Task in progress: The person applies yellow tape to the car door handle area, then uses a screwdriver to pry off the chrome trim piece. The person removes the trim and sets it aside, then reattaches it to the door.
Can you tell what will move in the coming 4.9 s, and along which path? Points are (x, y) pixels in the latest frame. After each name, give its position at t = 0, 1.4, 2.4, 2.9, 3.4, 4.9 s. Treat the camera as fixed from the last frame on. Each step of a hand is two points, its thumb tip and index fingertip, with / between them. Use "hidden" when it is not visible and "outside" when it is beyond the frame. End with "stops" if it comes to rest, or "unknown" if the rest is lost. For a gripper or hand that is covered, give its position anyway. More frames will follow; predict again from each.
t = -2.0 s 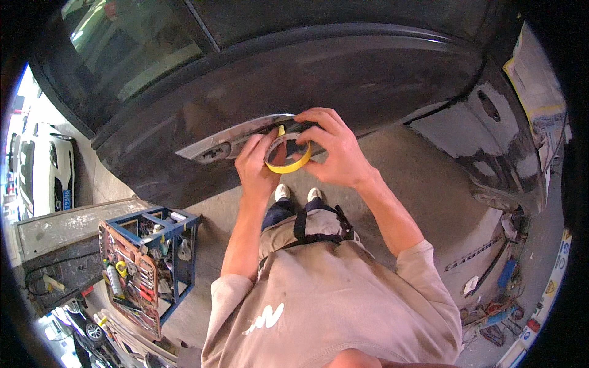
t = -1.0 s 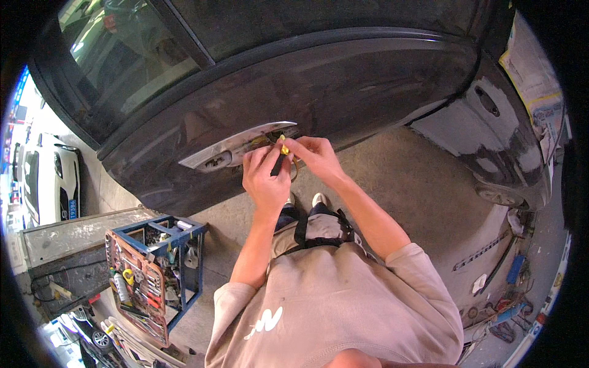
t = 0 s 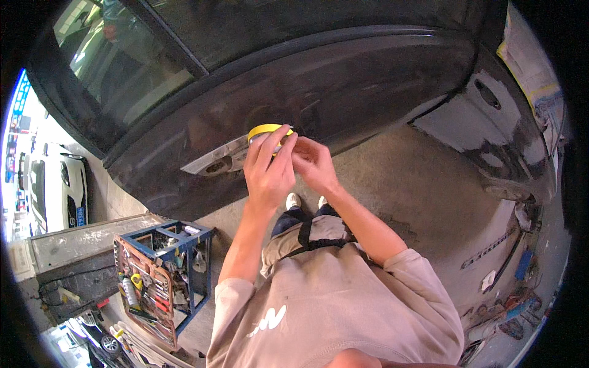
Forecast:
yellow tape roll: (270, 136) (289, 165) (280, 151) (281, 161) (298, 151) (329, 180)
left hand: (286, 149)/(292, 139) (285, 159)/(274, 144) (270, 171)/(264, 155) (277, 157)/(273, 139) (283, 152)/(277, 142) (283, 144)/(267, 142)
right hand: (286, 149)/(284, 145) (290, 151)/(285, 153) (292, 148)/(288, 138) (281, 171)/(276, 149) (291, 153)/(290, 146) (326, 164)/(324, 166)

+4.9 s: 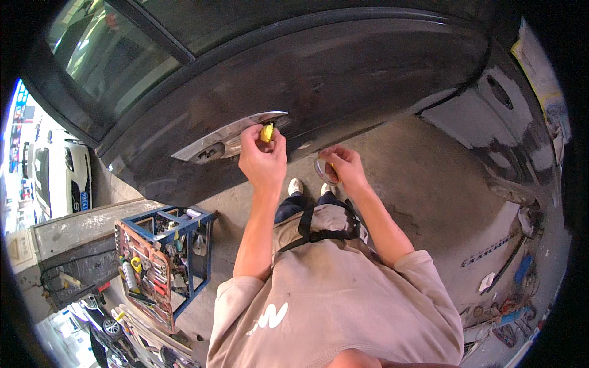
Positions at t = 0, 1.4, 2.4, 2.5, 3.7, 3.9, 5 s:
yellow tape roll: (327, 170) (338, 187) (336, 192) (336, 192) (345, 264) (345, 293) hidden
left hand: (277, 131)/(261, 128) (272, 130)/(263, 127) (277, 129)/(264, 122) (279, 129)/(265, 122) (287, 119)/(270, 111) (272, 128)/(254, 113) (273, 240)/(273, 234)
right hand: (324, 153)/(322, 155) (332, 171)/(329, 173) (327, 179)/(326, 182) (327, 180)/(326, 182) (340, 266)/(345, 260) (350, 292)/(359, 289) (355, 336)/(363, 336)

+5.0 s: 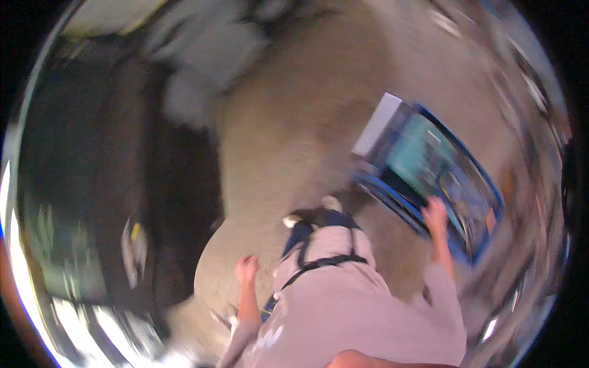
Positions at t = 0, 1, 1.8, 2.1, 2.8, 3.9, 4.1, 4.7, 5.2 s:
blue-handled pry screwdriver: hidden (252, 190) (116, 206) (104, 196) (106, 200) (119, 208) (150, 197) (179, 188) (174, 220)
left hand: (253, 258)/(252, 255) (157, 267)/(144, 269) (135, 272)/(129, 272) (141, 226)/(140, 228) (134, 221)/(137, 219) (151, 242)/(154, 242) (154, 245)/(156, 245) (153, 248)/(154, 247) (149, 251)/(151, 251)
right hand: (423, 208)/(428, 197) (249, 191)/(248, 184) (112, 204)/(116, 202) (97, 187)/(101, 185) (104, 199)/(107, 195) (114, 204)/(120, 205) (145, 196)/(150, 195) (177, 185)/(180, 187) (177, 221)/(178, 218)

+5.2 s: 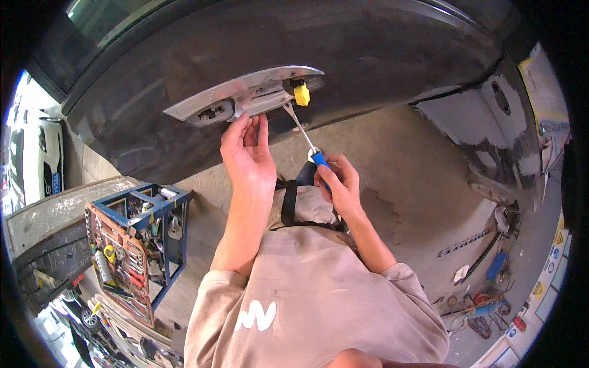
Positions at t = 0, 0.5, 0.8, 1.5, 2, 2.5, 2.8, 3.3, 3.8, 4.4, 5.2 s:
blue-handled pry screwdriver: (316, 155) (311, 150) (299, 159) (305, 152) (306, 139) (337, 147) (340, 131) (341, 114) (336, 102) stops
chrome door handle trim: (248, 93) (248, 93) (248, 93) (252, 93) (251, 93) (254, 90) (253, 92) (258, 91) (257, 93) (260, 91) (264, 88)
left hand: (241, 118)/(243, 120) (241, 118)/(244, 119) (239, 118)/(241, 119) (237, 117)/(237, 118) (249, 120)/(239, 121) (246, 119)/(244, 111) (241, 120)/(241, 109) (233, 123)/(238, 109) (232, 127)/(237, 114) (240, 124)/(238, 111) (252, 117)/(238, 111)
right hand: (320, 167)/(319, 161) (310, 158)/(310, 153) (296, 170)/(295, 166) (303, 161)/(307, 166) (302, 148)/(310, 152) (344, 162)/(343, 162) (344, 142)/(344, 138) (348, 124)/(351, 114) (344, 114)/(348, 103) (347, 122)/(348, 110) (343, 118)/(344, 105)

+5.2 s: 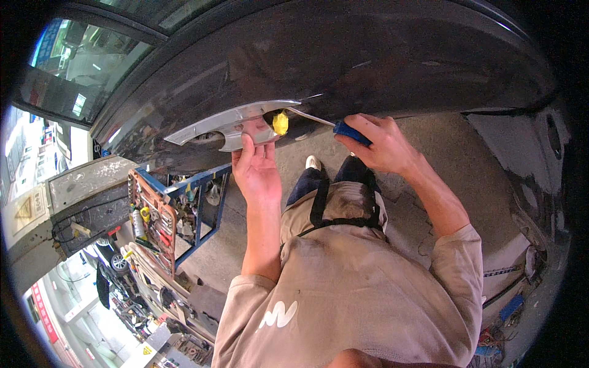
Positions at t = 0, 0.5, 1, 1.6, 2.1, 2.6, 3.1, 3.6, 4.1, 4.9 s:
blue-handled pry screwdriver: (336, 127) (340, 135) (339, 126) (334, 133) (338, 127) (332, 124) (368, 158) (262, 174) (243, 174) (202, 197)
chrome door handle trim: (237, 122) (238, 122) (236, 121) (235, 124) (237, 127) (239, 129) (245, 120) (248, 117) (261, 113) (234, 132)
left hand: (244, 137)/(238, 125) (243, 137)/(237, 127) (241, 138)/(234, 125) (242, 138)/(236, 125) (245, 142)/(238, 129) (247, 148)/(239, 133) (244, 142)/(240, 132) (241, 161)/(245, 129) (238, 138)/(263, 117) (214, 175)/(235, 139)
right hand: (341, 141)/(344, 126) (344, 151)/(348, 146) (344, 142)/(347, 127) (338, 148)/(344, 133) (342, 141)/(349, 128) (335, 134)/(339, 120) (368, 173)/(374, 166) (262, 186)/(267, 183) (239, 179)/(241, 178) (201, 203)/(199, 203)

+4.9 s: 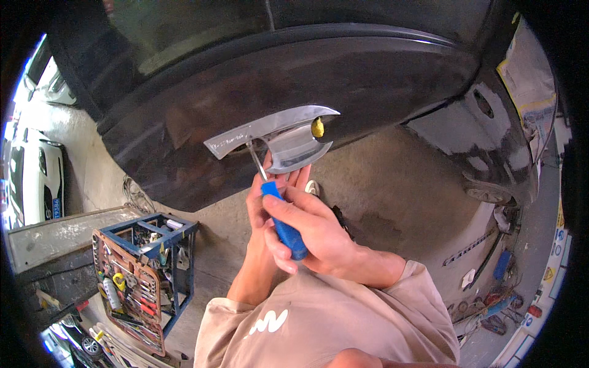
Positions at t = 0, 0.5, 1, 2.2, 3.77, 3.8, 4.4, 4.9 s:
blue-handled pry screwdriver: (271, 191) (372, 134) (354, 111) (364, 235) hidden hidden hidden hidden
chrome door handle trim: (281, 135) (276, 138) (284, 142) (294, 211) (178, 220) (176, 216) (146, 176) (142, 123)
dark car door: (290, 74) (290, 74) (290, 74) (290, 74) (290, 74) (290, 74) (290, 74) (254, 65)
left hand: (263, 179)/(275, 146) (236, 138)/(243, 147) (239, 129)/(244, 145) (285, 210)/(282, 202) (163, 217)/(165, 220) (160, 210)/(162, 213) (141, 166)/(143, 168) (151, 119)/(153, 120)
right hand: (273, 197)/(264, 203) (349, 131)/(347, 129) (328, 110)/(335, 124) (352, 231)/(351, 235) (335, 295)/(333, 301) (326, 284)/(323, 291) (268, 239)/(270, 245) (261, 230)/(256, 238)

